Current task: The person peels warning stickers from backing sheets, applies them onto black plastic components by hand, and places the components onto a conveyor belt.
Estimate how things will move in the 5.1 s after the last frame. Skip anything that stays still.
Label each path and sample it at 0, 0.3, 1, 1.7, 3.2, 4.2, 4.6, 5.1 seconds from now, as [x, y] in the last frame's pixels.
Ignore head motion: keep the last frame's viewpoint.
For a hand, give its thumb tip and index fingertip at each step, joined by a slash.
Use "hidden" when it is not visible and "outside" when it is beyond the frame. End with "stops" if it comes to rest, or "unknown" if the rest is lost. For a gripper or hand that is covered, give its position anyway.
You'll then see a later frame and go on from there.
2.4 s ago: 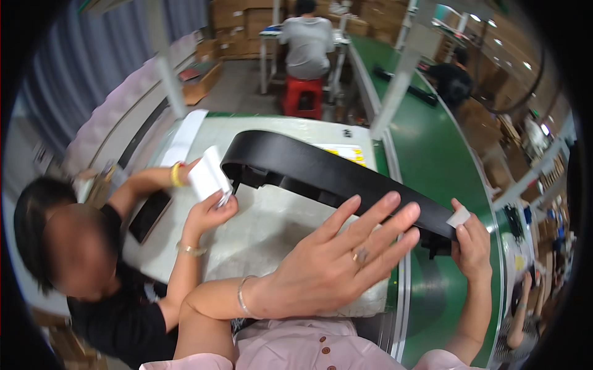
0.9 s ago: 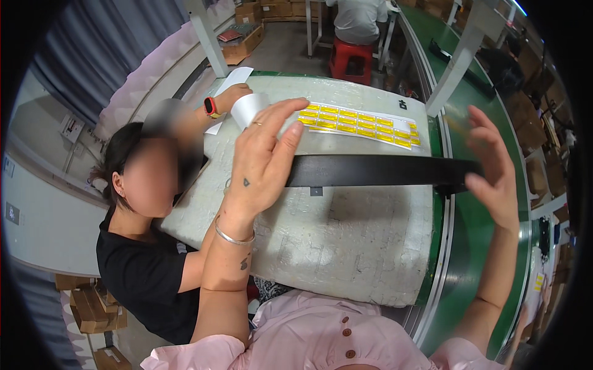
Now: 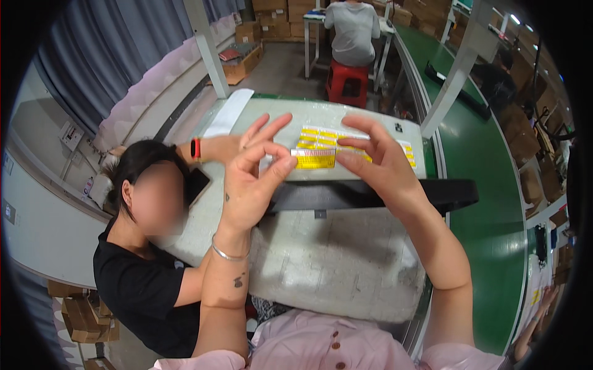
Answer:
black curved plastic component: [361, 195] [361, 195] [361, 195] [361, 195] [361, 195] [361, 195] [399, 178] [479, 194]
yellow warning sticker: [313, 159] [315, 149] [317, 181] [318, 204] [320, 213] [322, 192] [319, 184] hidden
left hand: [297, 162]/[292, 159] [297, 154]/[294, 152] [297, 180]/[290, 181] [301, 205]/[289, 206] unknown
right hand: [340, 148]/[336, 139] [340, 141]/[340, 150] [336, 172]/[343, 175] [336, 198]/[349, 198] [337, 210]/[354, 207] [332, 206]/[338, 179] [348, 207]/[334, 180] [508, 189]/[510, 182]

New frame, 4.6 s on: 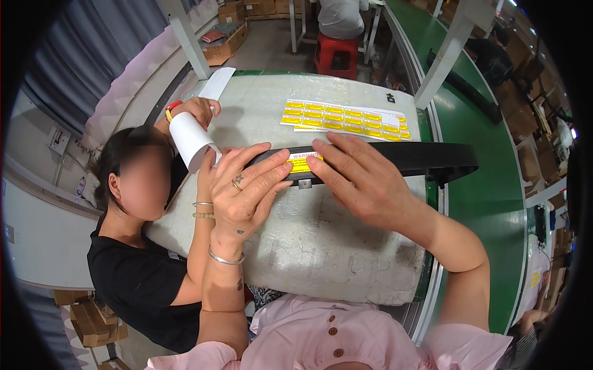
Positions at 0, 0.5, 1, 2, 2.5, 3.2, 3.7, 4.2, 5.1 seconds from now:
black curved plastic component: [394, 155] [479, 170] [497, 264] [530, 264] [530, 264] [530, 264] [530, 264] hidden hidden
black curved plastic component: [466, 88] [466, 88] [466, 88] [466, 88] [466, 88] [466, 88] [466, 88] [493, 100] [306, 173]
yellow warning sticker: hidden hidden hidden hidden [414, 146] [418, 154] [501, 133] [505, 152] [441, 163]
sheet of yellow warning stickers: [343, 117] [343, 117] [343, 117] [350, 158] [345, 160] [350, 143] [321, 125] [321, 131] [341, 117]
left hand: [289, 181]/[286, 165] [329, 84]/[323, 81] [376, 133]/[372, 114] [400, 139]/[411, 131] [398, 136]/[410, 133] [402, 122]/[411, 118] [380, 124]/[387, 115] [381, 124]/[383, 114] [404, 234]/[421, 180]
right hand: [337, 186]/[320, 158] [509, 167]/[511, 160] [510, 270]/[516, 264] [424, 149]/[423, 134] [422, 151]/[430, 141] [429, 165]/[436, 158] [478, 119]/[497, 133] [487, 134]/[503, 152] [442, 183]/[437, 173]

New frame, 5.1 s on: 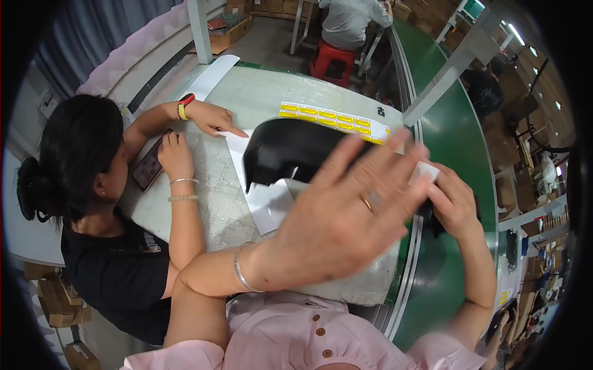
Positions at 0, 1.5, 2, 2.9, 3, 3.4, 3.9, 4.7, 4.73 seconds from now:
black curved plastic component: [324, 153] [359, 176] [334, 178] stops
yellow warning sticker: [425, 173] [376, 131] [318, 141] [299, 151] [300, 159] [297, 176] [296, 180] stops
left hand: [391, 228]/[412, 180] [291, 151]/[294, 138] [286, 145]/[287, 131] [281, 149]/[275, 148] [279, 153]/[272, 155] [277, 173]/[266, 173] [278, 177]/[265, 178] stops
right hand: [423, 192]/[421, 181] [393, 191]/[380, 151] [354, 164]/[338, 135] [318, 147]/[328, 153] [318, 154]/[331, 157] [320, 169]/[333, 172] [319, 178]/[331, 178] stops

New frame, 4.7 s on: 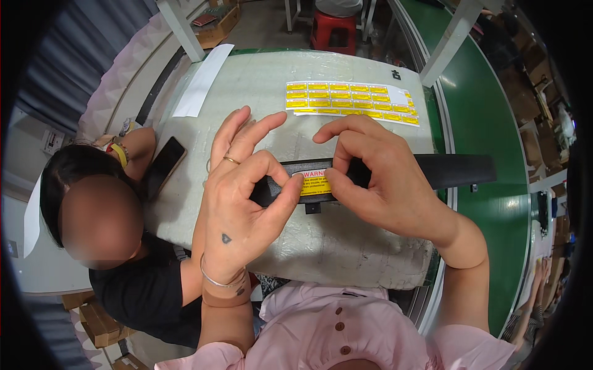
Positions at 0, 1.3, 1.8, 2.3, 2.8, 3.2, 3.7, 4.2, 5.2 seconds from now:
black curved plastic component: [359, 172] [359, 172] [398, 158] [412, 152] [419, 152] [507, 203] [510, 238] [520, 244] hidden
yellow warning sticker: [314, 182] [314, 182] [306, 175] [316, 159] [383, 103] hidden hidden hidden hidden
sheet of yellow warning stickers: [346, 95] [346, 95] [346, 95] [346, 95] [346, 95] [346, 95] [346, 95] [381, 83] [361, 98]
left hand: [293, 181]/[278, 185] [289, 178]/[274, 183] [294, 199]/[300, 170] [290, 182]/[297, 168] [317, 151]/[307, 130] [412, 198]/[437, 175] [393, 105]/[389, 91] [392, 103]/[390, 96] [379, 87]/[368, 78]
right hand: [339, 174]/[354, 172] [343, 172]/[361, 172] [335, 202]/[322, 161] [352, 182]/[322, 162] [473, 130]/[468, 112] [531, 202]/[535, 199] [520, 208]/[527, 200] [406, 102]/[406, 92] [413, 100]/[416, 97]

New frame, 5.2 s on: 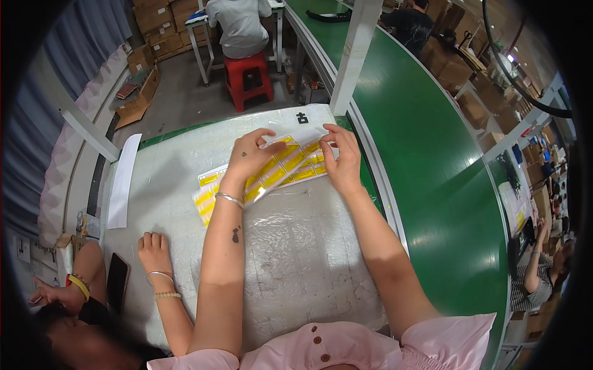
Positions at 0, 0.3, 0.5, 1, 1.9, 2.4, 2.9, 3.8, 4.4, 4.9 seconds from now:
yellow warning sticker: [317, 141] [332, 132] [345, 123] [339, 124] [344, 123] [332, 128] [355, 117] [354, 116] [354, 115] [347, 121]
sheet of yellow warning stickers: [259, 174] [251, 166] [264, 170] [133, 272] stops
left hand: [282, 143]/[270, 134] [267, 137]/[263, 132] [288, 142]/[282, 132] [328, 166]/[330, 154] outside [326, 364]/[355, 303] [166, 255]/[161, 240] [223, 235]/[209, 217] [234, 241]/[222, 217] [245, 245]/[228, 215]
right hand: [321, 145]/[324, 140] [346, 130]/[340, 130] [355, 130]/[351, 129] [338, 142]/[343, 133] [343, 138]/[347, 128] [331, 141]/[334, 131] [358, 130]/[361, 122] [359, 130]/[360, 121] [359, 130]/[359, 121] [357, 130]/[354, 124]

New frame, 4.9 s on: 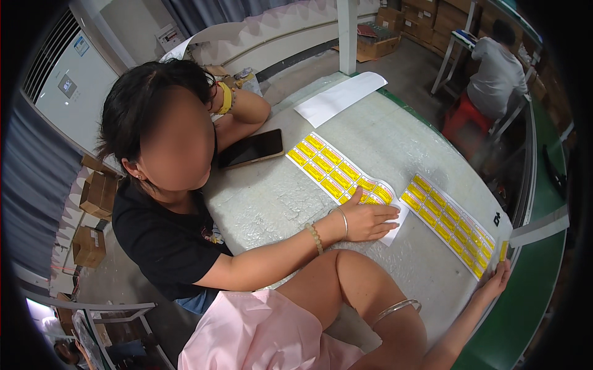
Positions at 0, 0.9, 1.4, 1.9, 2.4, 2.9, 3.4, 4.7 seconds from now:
left hand: [381, 248]/[392, 214] [370, 186]/[392, 200] [370, 186]/[380, 194] [380, 201]/[384, 198] [379, 216]/[388, 216] [376, 222]/[375, 213] [377, 217]/[371, 209] [372, 212]/[373, 209]

